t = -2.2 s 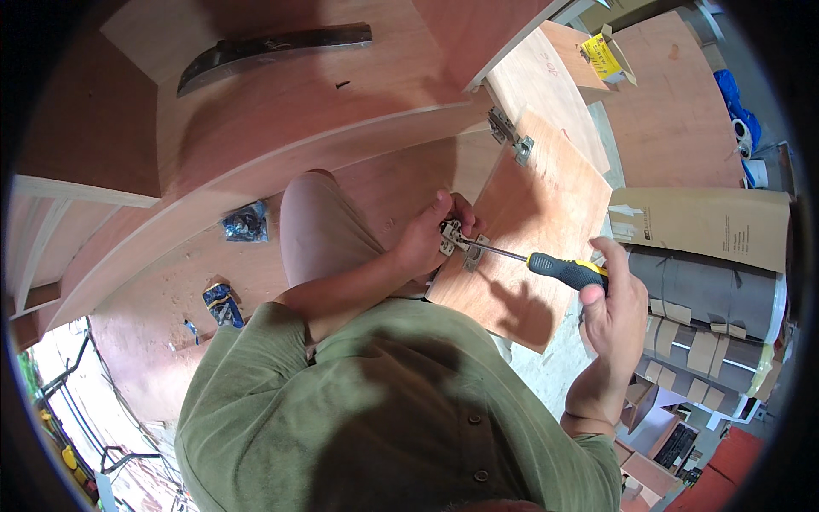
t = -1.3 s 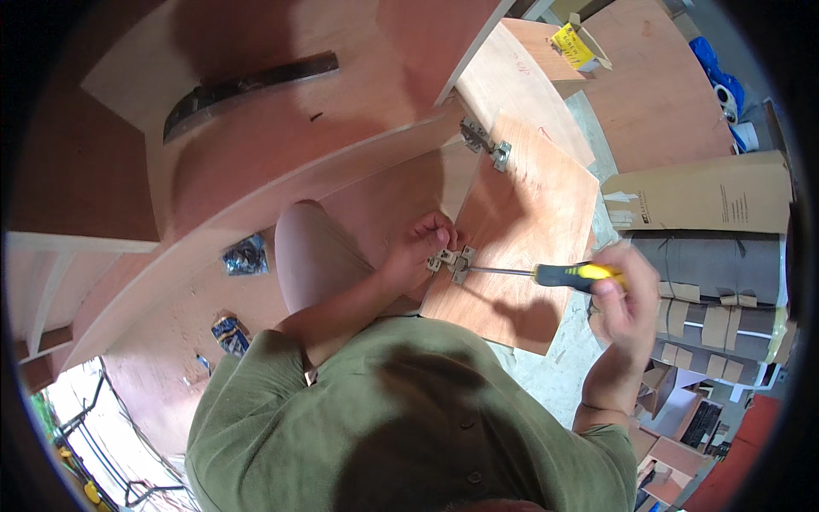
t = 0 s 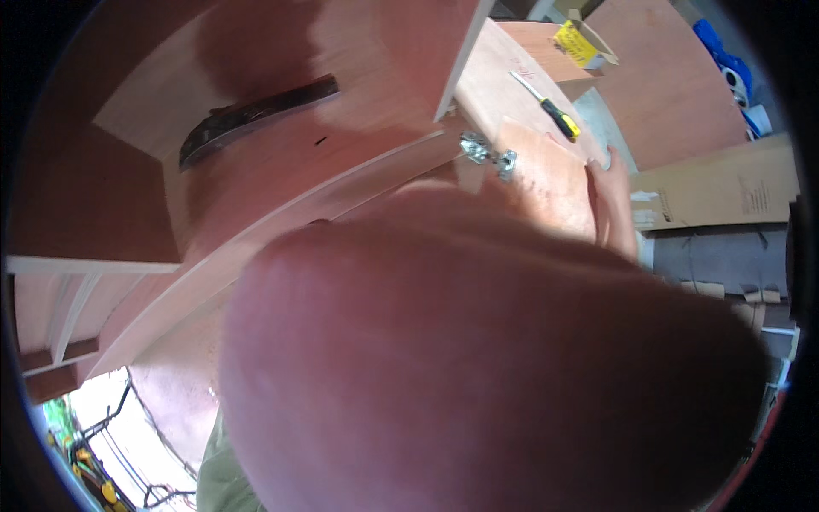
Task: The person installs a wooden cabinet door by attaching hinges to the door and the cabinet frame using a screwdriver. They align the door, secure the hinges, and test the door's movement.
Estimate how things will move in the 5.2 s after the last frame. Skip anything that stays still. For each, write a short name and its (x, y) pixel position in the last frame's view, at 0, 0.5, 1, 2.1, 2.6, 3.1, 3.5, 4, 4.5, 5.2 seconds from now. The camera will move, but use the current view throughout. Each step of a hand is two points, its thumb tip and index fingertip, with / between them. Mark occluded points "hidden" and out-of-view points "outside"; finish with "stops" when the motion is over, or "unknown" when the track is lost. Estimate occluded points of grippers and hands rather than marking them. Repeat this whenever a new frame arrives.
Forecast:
wooden cabinet door with metal hinges: (548, 198) (541, 244) (565, 237) (589, 135) (591, 119) stops
left hand: (607, 435)/(611, 304) (492, 390)/(498, 281) (446, 266)/(443, 250) (409, 60)/(413, 71) (424, 40)/(430, 53) (422, 46)/(425, 58) (455, 97)/(436, 67) (446, 100)/(420, 57) (456, 112)/(414, 58) (447, 99)/(429, 60)
right hand: (589, 159)/(609, 147) (599, 220)/(587, 214) (642, 248)/(641, 223) (646, 244)/(675, 224) (666, 239)/(701, 219) (655, 218)/(687, 200) (663, 210)/(689, 193) (654, 232)/(679, 199) (653, 225)/(684, 196) (659, 218)/(687, 194)

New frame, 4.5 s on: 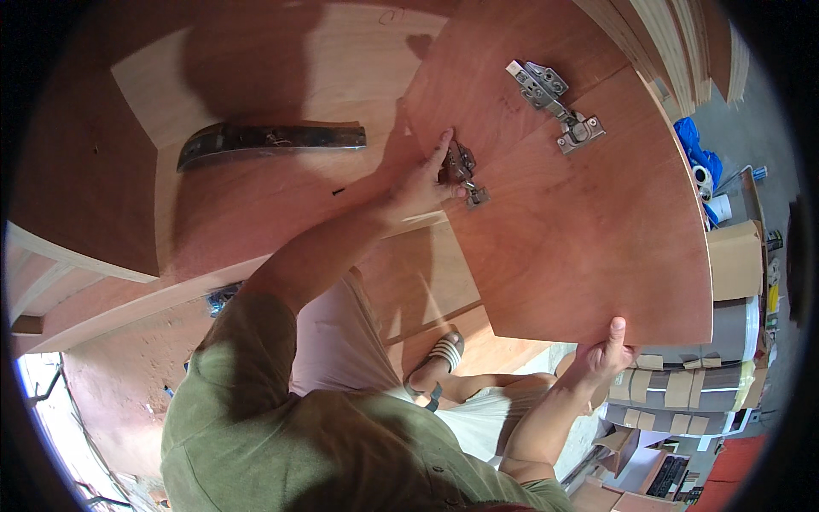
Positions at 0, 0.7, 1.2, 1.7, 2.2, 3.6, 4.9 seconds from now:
left hand: (467, 195)/(442, 132) (459, 179)/(454, 137) (466, 189)/(461, 146) (464, 191)/(459, 147) (464, 190)/(455, 149) (546, 111)/(529, 59) (458, 198)/(452, 195)

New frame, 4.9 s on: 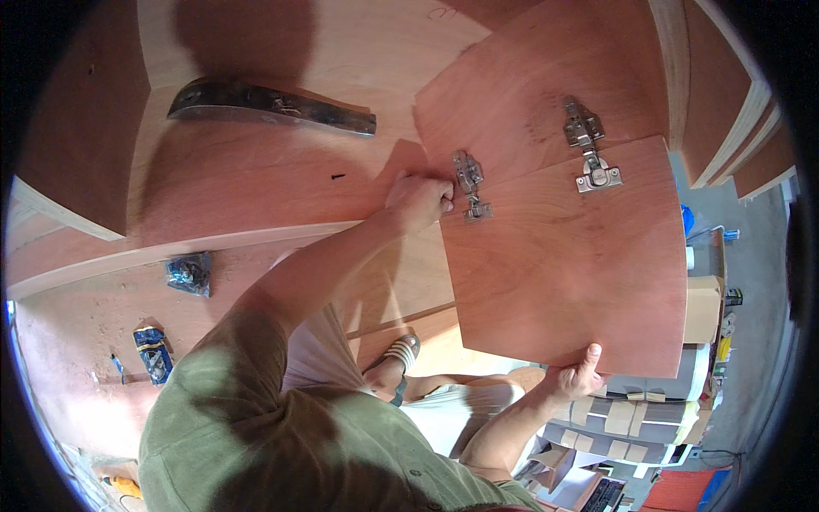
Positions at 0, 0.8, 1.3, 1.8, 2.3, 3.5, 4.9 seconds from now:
left hand: (449, 205)/(444, 201) (462, 205)/(460, 157) (460, 209)/(460, 154) (450, 192)/(461, 154) (445, 184)/(456, 160) (582, 169)/(561, 94) (550, 146)/(567, 96)

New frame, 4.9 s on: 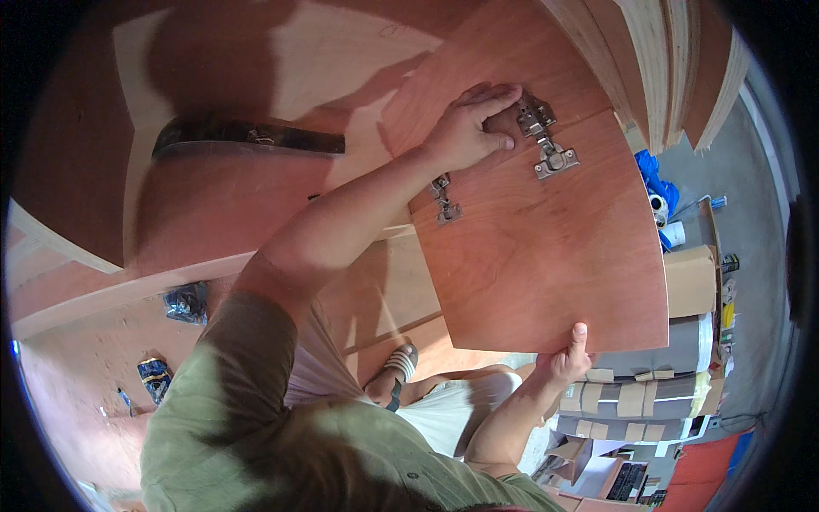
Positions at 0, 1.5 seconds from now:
left hand: (509, 141)/(518, 90) (425, 184)/(428, 160)

